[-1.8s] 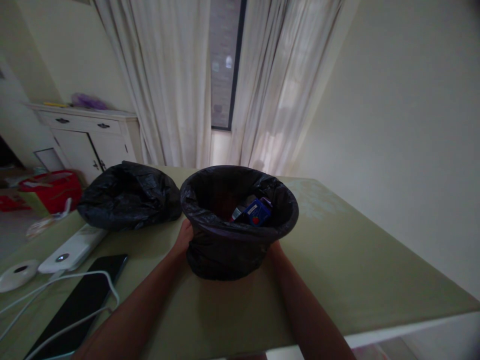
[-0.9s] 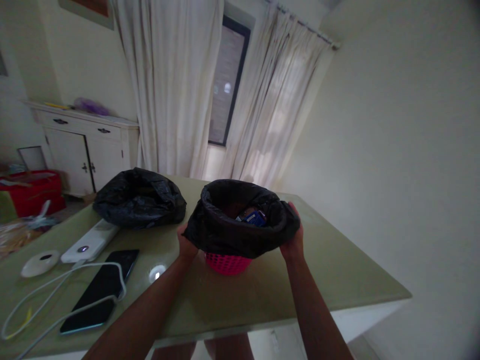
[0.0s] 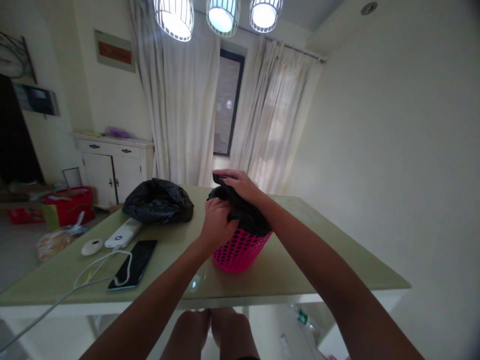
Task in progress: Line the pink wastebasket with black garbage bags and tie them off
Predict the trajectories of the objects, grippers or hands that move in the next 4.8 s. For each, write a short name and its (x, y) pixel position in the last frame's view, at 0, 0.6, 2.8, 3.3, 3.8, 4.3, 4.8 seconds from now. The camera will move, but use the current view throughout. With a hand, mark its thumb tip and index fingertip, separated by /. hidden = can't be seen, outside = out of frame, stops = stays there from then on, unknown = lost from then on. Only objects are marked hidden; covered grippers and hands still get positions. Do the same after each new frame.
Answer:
black garbage bag with trash: (241, 208) (254, 196) (247, 198) (244, 199) (248, 205) stops
left hand: (234, 216)/(235, 219) (209, 182)/(202, 167) (243, 175)/(241, 183) (242, 178)/(242, 186) (243, 194)/(253, 189) (247, 195)/(245, 196) (241, 189)/(241, 187)
right hand: (220, 180)/(211, 174) (312, 183)/(311, 178) unknown

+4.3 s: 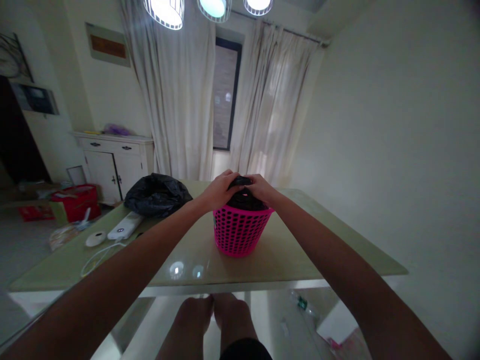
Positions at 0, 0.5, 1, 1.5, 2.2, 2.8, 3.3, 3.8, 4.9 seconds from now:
black garbage bag with trash: (242, 195) (241, 194) (237, 191) (238, 191) (236, 197) (232, 190) (276, 207) (303, 217) (303, 218)
empty black garbage bag: (157, 195) (157, 195) (157, 195) (157, 195) (157, 195) (157, 195) (157, 195) (158, 195) (219, 137)
left hand: (242, 185)/(240, 187) (236, 180)/(236, 177) (238, 178)/(237, 176) (234, 177)/(234, 172) (201, 177)/(198, 184) (245, 213)/(239, 212) (189, 201)/(184, 188) (174, 206)/(168, 206) (208, 75)/(214, 108)
right hand: (238, 189)/(238, 186) (243, 194)/(236, 176) (237, 191)/(234, 175) (238, 189)/(239, 170) (268, 193)/(263, 194) (240, 183)/(238, 182) unknown

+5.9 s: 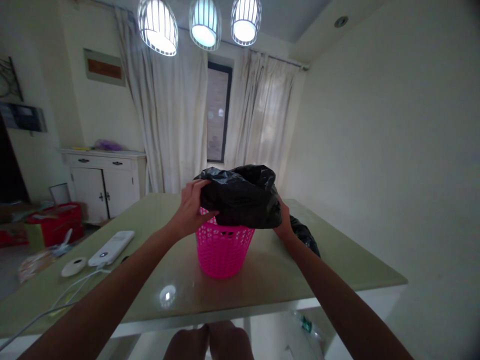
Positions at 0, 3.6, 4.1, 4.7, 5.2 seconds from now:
empty black garbage bag: (239, 196) (225, 220) stops
left hand: (216, 207)/(210, 182) (212, 246)/(205, 224) (210, 239)/(205, 223) stops
right hand: (264, 205)/(265, 195) (240, 226)/(241, 229) stops

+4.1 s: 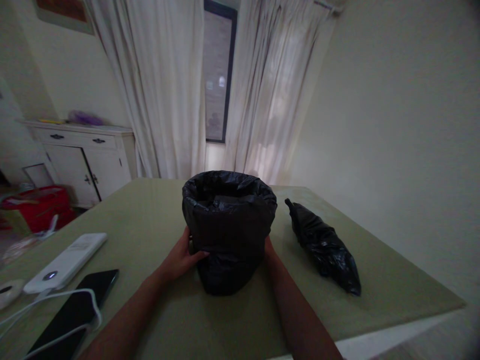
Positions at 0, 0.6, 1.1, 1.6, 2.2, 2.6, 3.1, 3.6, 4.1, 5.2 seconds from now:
empty black garbage bag: (229, 230) (230, 230) (230, 231) (230, 230) (230, 231) (230, 230) (231, 223) (247, 230) (257, 192) (158, 156)
pink plastic wastebasket: hidden hidden hidden hidden hidden hidden hidden hidden (314, 318) (301, 268)
left hand: (208, 249)/(200, 223) (208, 247)/(202, 222) (208, 247)/(200, 220) (207, 246)/(201, 220) (207, 246)/(201, 220) (208, 246)/(202, 220) (201, 238)/(185, 214) (227, 201)/(225, 193) (246, 124)/(241, 138) (128, 146)/(102, 122)
right hand: (251, 226)/(250, 233) (251, 226)/(251, 233) (251, 226)/(250, 233) (251, 226)/(250, 233) (250, 227)/(250, 233) (251, 226)/(250, 232) (264, 215)/(254, 215) (281, 214)/(266, 209) (270, 215)/(262, 213) (262, 217)/(254, 213)

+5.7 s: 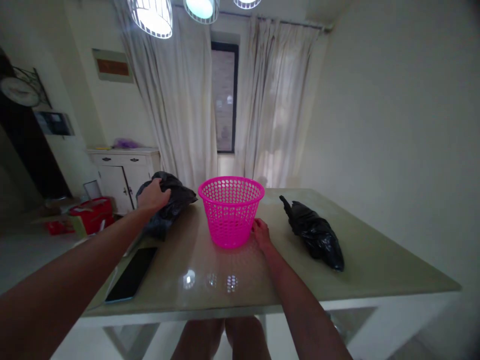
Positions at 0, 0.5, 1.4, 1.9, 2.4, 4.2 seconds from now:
black garbage bag with trash: (315, 232) (310, 227) (225, 185) (226, 199) (233, 191) (220, 232)
empty black garbage bag: (167, 202) (149, 210) stops
left hand: (170, 190)/(164, 183) (222, 201)/(224, 198) (197, 171)/(196, 179) (205, 181)/(198, 180) unknown
right hand: (251, 219)/(249, 221) (294, 229)/(297, 220) unknown

